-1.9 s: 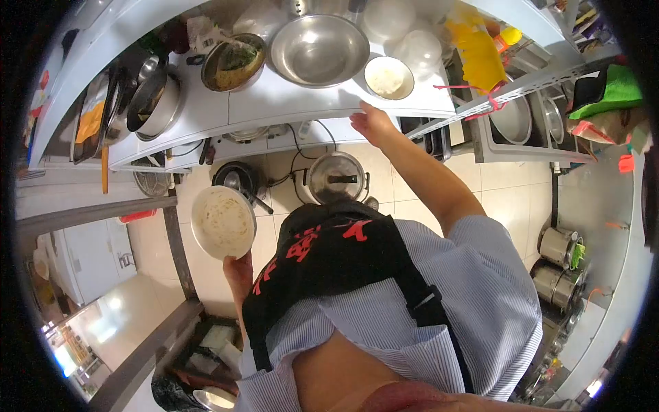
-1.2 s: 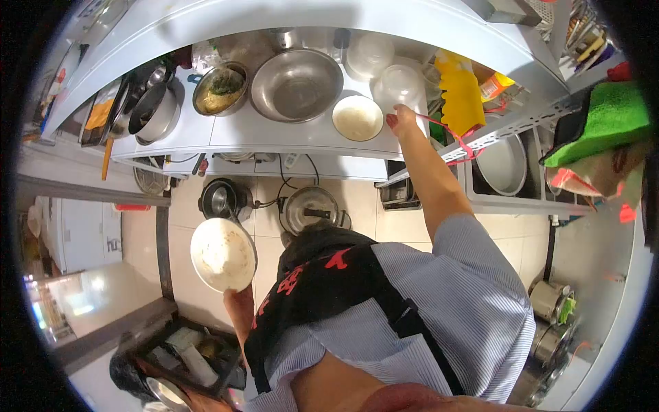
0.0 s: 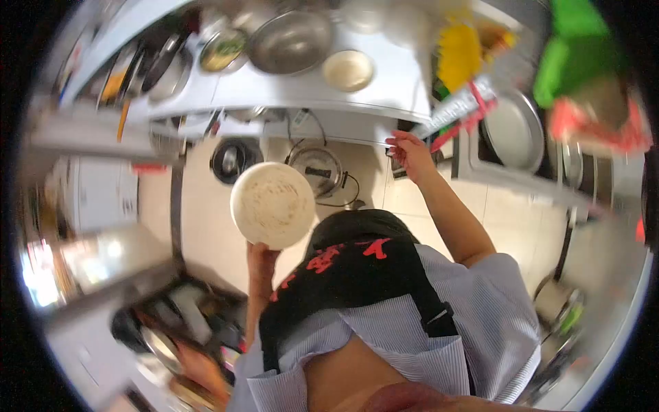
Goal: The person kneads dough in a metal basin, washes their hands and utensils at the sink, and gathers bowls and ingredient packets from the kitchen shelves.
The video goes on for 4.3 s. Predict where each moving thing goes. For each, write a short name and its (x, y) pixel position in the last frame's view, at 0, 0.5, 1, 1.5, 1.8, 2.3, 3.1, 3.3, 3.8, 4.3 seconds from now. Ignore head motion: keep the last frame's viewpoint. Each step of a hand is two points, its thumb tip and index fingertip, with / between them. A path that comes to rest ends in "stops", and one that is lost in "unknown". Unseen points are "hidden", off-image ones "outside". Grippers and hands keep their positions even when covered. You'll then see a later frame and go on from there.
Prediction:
large white bowl with residue: (272, 205) (431, 218) (540, 232) (577, 196) (576, 171) (586, 159) (579, 145) (579, 146) (574, 151) (574, 151)
left hand: (269, 244)/(264, 220) (408, 242)/(417, 220) (538, 246)/(539, 234) (579, 202)/(575, 192) (583, 182)/(578, 171) (596, 173)/(589, 163) (585, 154)/(581, 151) (585, 154)/(581, 151) (590, 162)/(586, 153) (568, 157)/(561, 154)
right hand: (401, 143)/(395, 135) (485, 245)/(482, 236) (557, 279)/(556, 273) (591, 245)/(590, 240) (594, 202)/(594, 197) (579, 166)/(578, 162) (577, 174)/(575, 169) (578, 174)/(575, 169) (582, 170)/(580, 165) (583, 166)/(583, 162)

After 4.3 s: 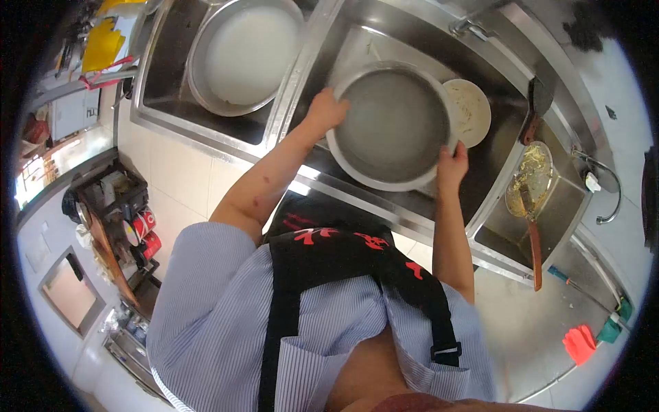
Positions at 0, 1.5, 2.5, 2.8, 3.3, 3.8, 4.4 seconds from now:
deep steel basin: (391, 126) (180, 85) (163, 101) (136, 98) (128, 91) (103, 102) (95, 144)
left hand: (345, 101)/(337, 93) (240, 71)/(251, 67) (174, 78)/(180, 68) (201, 83)/(210, 77) (224, 87)/(231, 88) (213, 100)/(224, 102) (186, 97)/(191, 89)
right hand: (446, 147)/(454, 139) (213, 26)/outside (273, 59)/(288, 31) (201, 26)/outside (144, 21)/(155, 4) (106, 38)/(116, 22) (92, 118)/(104, 70)

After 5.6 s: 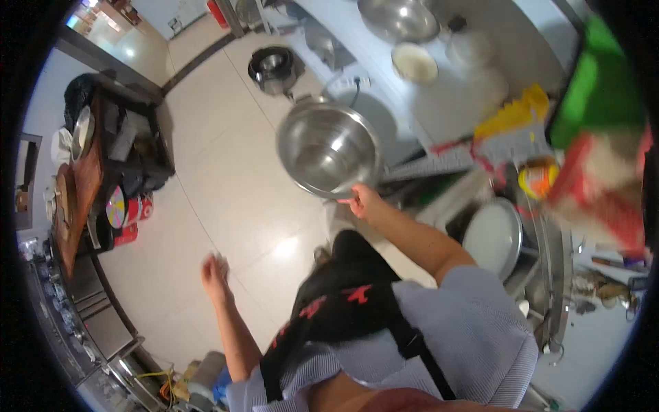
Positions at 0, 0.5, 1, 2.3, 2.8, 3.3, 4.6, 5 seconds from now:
wide shallow steel bowl: (397, 18) (397, 18) (397, 18) (307, 49) (391, 122) (385, 110) stops
deep steel basin: (328, 149) (371, 99) (381, 99) (381, 99) hidden hidden hidden hidden
left hand: (212, 260)/(212, 255) (239, 203)/(239, 202) (220, 174)/(220, 172) (164, 92)/(168, 91) (194, 87)/(198, 88) (192, 86)/(194, 85) (227, 98)/(230, 98) (233, 99)/(236, 100)
right hand: (351, 186)/(347, 189) (383, 126)/(379, 127) (378, 123)/(377, 129) (324, 78)/(321, 81) (388, 126)/(389, 126) (385, 130)/(386, 132) (500, 151)/(499, 149) (502, 131)/(501, 128)

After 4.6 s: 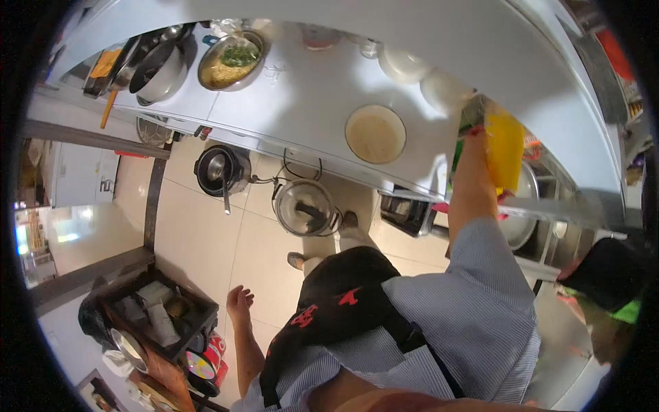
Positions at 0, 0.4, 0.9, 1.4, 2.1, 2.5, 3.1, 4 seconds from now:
steel bowl of noodles and greens: (231, 61) (231, 61) (231, 61) (231, 61) (231, 61) (231, 61) (231, 61) (201, 91)
left hand: (241, 291)/(242, 286) (246, 287)/(246, 281) (249, 289)/(250, 283) (254, 285)/(255, 280) (251, 286)/(251, 282) (217, 311)/(226, 311) (197, 333)/(197, 328) (125, 235)/(127, 231)
right hand: (484, 128)/(482, 126) (481, 118)/(480, 117) (461, 102)/(459, 106) (462, 85)/(471, 88) (451, 98)/(450, 95) (325, 143)/(319, 134) (205, 146)/(206, 141) (208, 118)/(208, 117)

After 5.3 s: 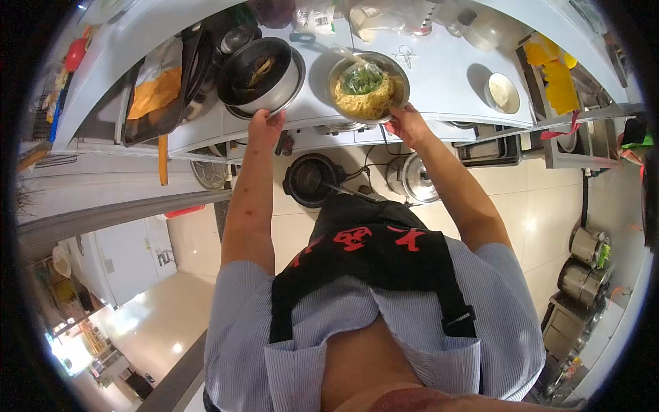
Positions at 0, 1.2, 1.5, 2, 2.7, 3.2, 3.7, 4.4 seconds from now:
steel bowl of noodles and greens: (368, 88) (299, 98) stops
dark-lined pot on a steel plate: (261, 78) (250, 92) (277, 72) stops
left hand: (268, 110)/(271, 108) (242, 144)/(244, 143) (268, 113)/(273, 111) (272, 108)/(278, 105) (250, 234)/(254, 229) (266, 230)/(271, 225) (274, 241)/(277, 238) (279, 260)/(282, 255)
right hand: (391, 107)/(391, 104) (338, 130)/(334, 133) (398, 146)/(392, 144) (413, 118)/(405, 115) (403, 12)/(402, 19) outside outside (305, 21)/(313, 15)

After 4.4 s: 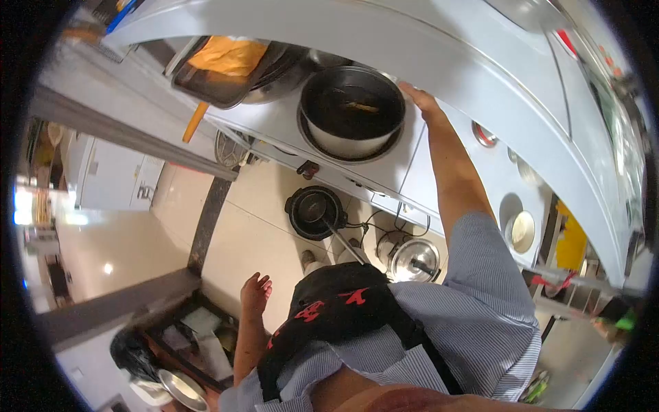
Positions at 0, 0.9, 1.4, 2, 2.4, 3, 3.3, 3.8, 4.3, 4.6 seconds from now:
seasoning packet with blue clip: hidden hidden hidden (416, 100) (446, 156) (416, 375) (410, 381) (431, 356) (428, 367) (423, 391)
left hand: (255, 277)/(259, 272) (257, 265)/(262, 262) (263, 271)/(265, 272) (258, 281)/(262, 277) (257, 269)/(261, 265) (344, 286)/(347, 280) (412, 286)/(416, 278) (425, 101)/(419, 94) (405, 95)/(397, 88) (435, 221)/(434, 211)
right hand: (402, 82)/(410, 78) (451, 96)/(449, 96) (417, 79)/(415, 77) (437, 85)/(444, 80) (464, 171)/(467, 170) (420, 390)/(419, 389) (414, 394)/(412, 394) (430, 377)/(428, 379) (426, 381)/(424, 382) (416, 407)/(415, 407)

